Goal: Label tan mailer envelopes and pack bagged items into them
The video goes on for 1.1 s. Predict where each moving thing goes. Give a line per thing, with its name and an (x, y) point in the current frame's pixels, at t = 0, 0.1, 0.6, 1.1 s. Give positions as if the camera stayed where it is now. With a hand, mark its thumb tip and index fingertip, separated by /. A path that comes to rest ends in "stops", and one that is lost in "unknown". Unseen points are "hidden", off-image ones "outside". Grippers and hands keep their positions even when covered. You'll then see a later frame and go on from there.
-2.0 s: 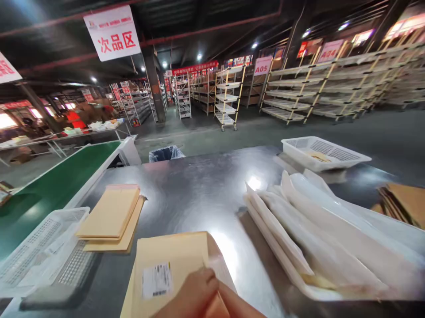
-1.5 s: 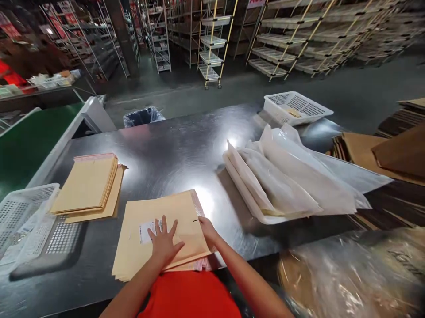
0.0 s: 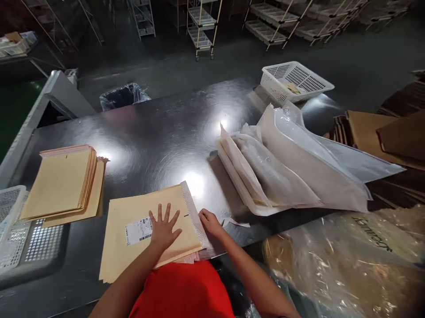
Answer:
right hand: (198, 213)/(201, 219) (196, 212)/(199, 218) (200, 222)/(203, 228) (182, 221)/(182, 224)

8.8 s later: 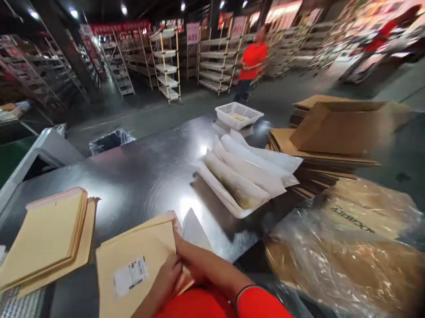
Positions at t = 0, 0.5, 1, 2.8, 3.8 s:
translucent white bagged item: hidden (186, 246) (187, 235) hidden hidden
tan labeled mailer envelope: hidden (139, 272) (149, 264) (152, 254) (146, 268)

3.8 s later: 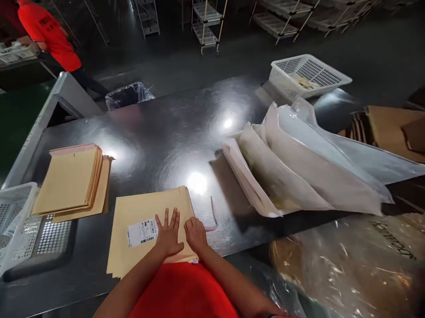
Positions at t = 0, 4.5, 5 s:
translucent bagged tan item: (247, 177) (165, 236) (174, 236)
left hand: (184, 240)/(179, 212) (110, 225)/(130, 209) (100, 226)/(126, 216)
right hand: (186, 222)/(185, 226) (219, 231)/(219, 213) (230, 210)/(231, 191)

